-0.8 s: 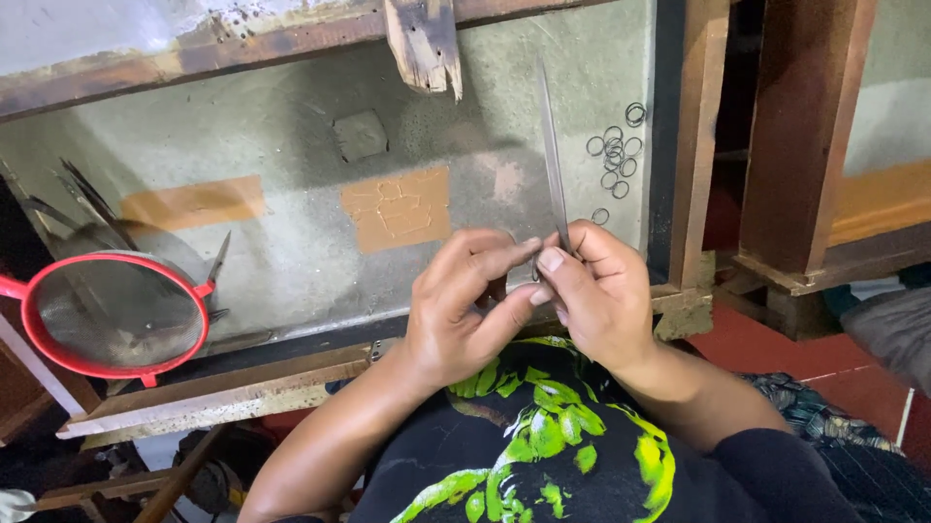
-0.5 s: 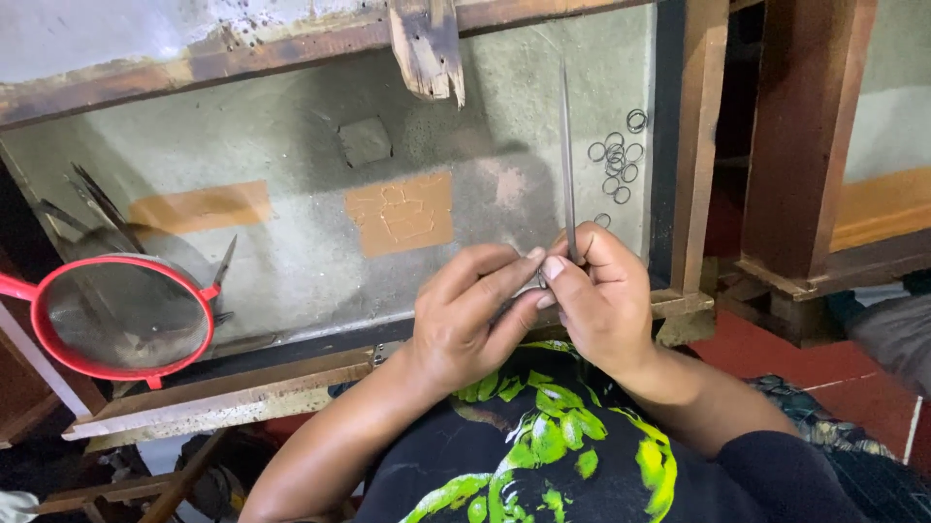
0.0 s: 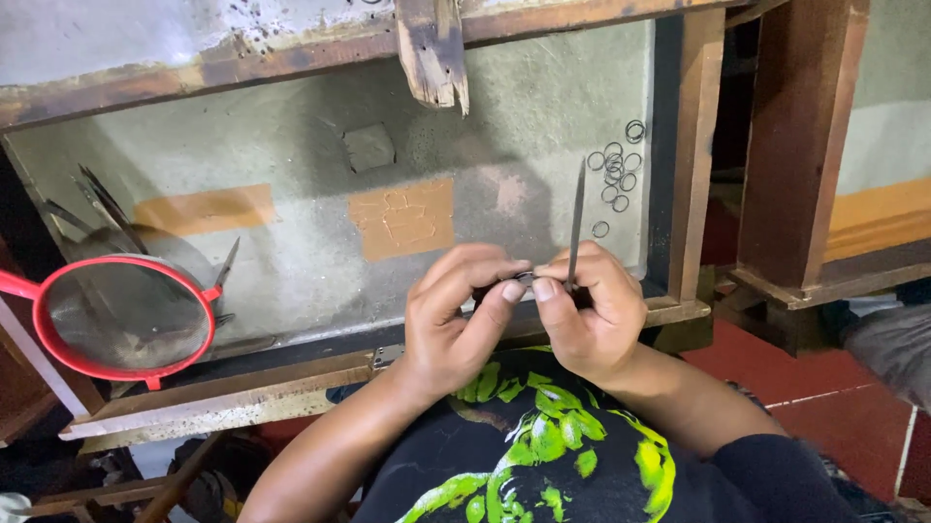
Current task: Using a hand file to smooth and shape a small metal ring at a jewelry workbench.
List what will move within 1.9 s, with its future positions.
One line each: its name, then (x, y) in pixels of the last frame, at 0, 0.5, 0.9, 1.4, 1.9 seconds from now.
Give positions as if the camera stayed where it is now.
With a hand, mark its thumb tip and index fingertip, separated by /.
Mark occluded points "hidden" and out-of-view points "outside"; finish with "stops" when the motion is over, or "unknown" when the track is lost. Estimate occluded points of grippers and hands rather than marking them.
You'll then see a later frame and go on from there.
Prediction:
slender metal hand file: (576, 228) (573, 231) (726, 185) (690, 194) (686, 199)
small dark metal ring: (527, 279) (535, 280) (454, 224) (456, 218) outside
left hand: (514, 282)/(527, 261) (524, 279)/(533, 257) (461, 237)/(457, 215) (464, 229)/(460, 208) (355, 11)/outside
right hand: (543, 273)/(541, 271) (554, 277)/(552, 274) (681, 250)/(688, 221) (657, 255)/(660, 231) (654, 257)/(655, 236)

